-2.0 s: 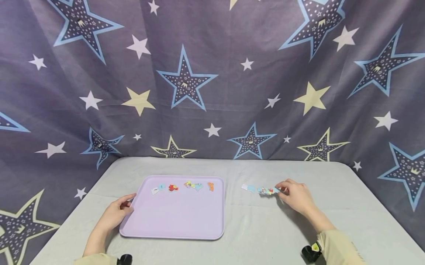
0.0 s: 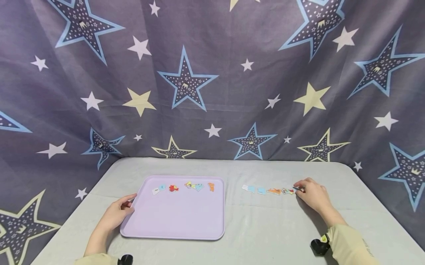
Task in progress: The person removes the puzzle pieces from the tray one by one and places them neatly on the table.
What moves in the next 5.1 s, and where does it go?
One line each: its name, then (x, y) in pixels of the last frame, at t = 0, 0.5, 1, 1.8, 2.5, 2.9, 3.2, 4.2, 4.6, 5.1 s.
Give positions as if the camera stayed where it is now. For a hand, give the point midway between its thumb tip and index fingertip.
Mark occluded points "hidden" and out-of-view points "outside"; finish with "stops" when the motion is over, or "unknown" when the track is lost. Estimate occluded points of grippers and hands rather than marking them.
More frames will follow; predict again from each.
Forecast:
orange puzzle piece: (211, 187) (211, 187) (211, 187) (211, 187) (211, 187) (211, 188) (211, 188) (211, 191) (215, 190) (227, 193)
right hand: (290, 188) (271, 183) (247, 184) (214, 187) (205, 188) (206, 189) (206, 189) (208, 189) (212, 189) (224, 191)

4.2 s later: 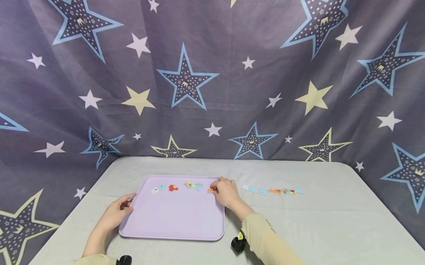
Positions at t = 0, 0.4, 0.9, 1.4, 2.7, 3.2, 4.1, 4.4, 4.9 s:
orange puzzle piece: (211, 191) (214, 190) (227, 193) (240, 196) hidden hidden (247, 199) stops
right hand: (208, 189) (211, 188) (224, 191) (237, 195) (235, 193) (214, 188) (196, 186) stops

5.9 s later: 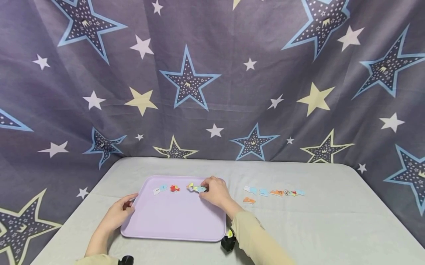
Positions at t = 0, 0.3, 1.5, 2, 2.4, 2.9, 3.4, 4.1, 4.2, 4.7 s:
yellow and blue puzzle piece: (196, 188) (199, 191) (222, 193) (237, 193) (249, 193) (263, 199) (268, 202) stops
right hand: (197, 189) (200, 190) (224, 193) (239, 194) (252, 194) (265, 199) (269, 202) (268, 200) (266, 198) (242, 191)

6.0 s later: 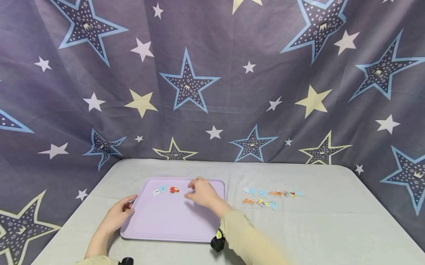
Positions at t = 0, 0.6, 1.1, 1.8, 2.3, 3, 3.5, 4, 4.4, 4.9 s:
red puzzle piece: (175, 190) (175, 190) (173, 190) (175, 191) (179, 194) (187, 196) (196, 195) (209, 195) (225, 196) (244, 200)
right hand: (183, 191) (171, 191) (170, 192) (172, 193) (176, 195) (183, 196) (192, 196) (205, 196) (220, 197) (239, 200)

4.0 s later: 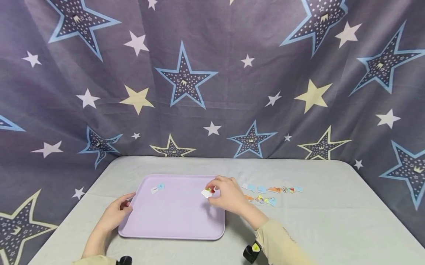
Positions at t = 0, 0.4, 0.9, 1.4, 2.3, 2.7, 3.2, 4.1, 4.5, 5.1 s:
red puzzle piece: (208, 192) (223, 193) (243, 197) (261, 199) (285, 201) stops
right hand: (203, 193) (218, 194) (237, 197) (255, 199) (279, 200) (279, 200) (279, 201) (245, 186) (221, 183) (186, 184)

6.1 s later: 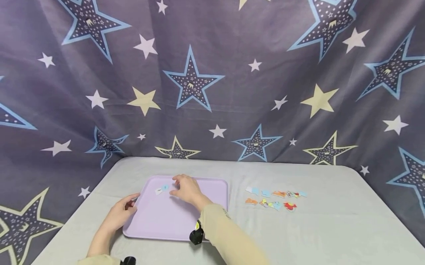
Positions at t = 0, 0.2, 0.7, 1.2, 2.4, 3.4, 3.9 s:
white and blue puzzle piece: (162, 189) (162, 189) (162, 189) (161, 190) (160, 193) (172, 194) (187, 194)
right hand: (168, 185) (165, 187) (161, 189) (160, 189) (158, 194) (170, 194) (185, 194)

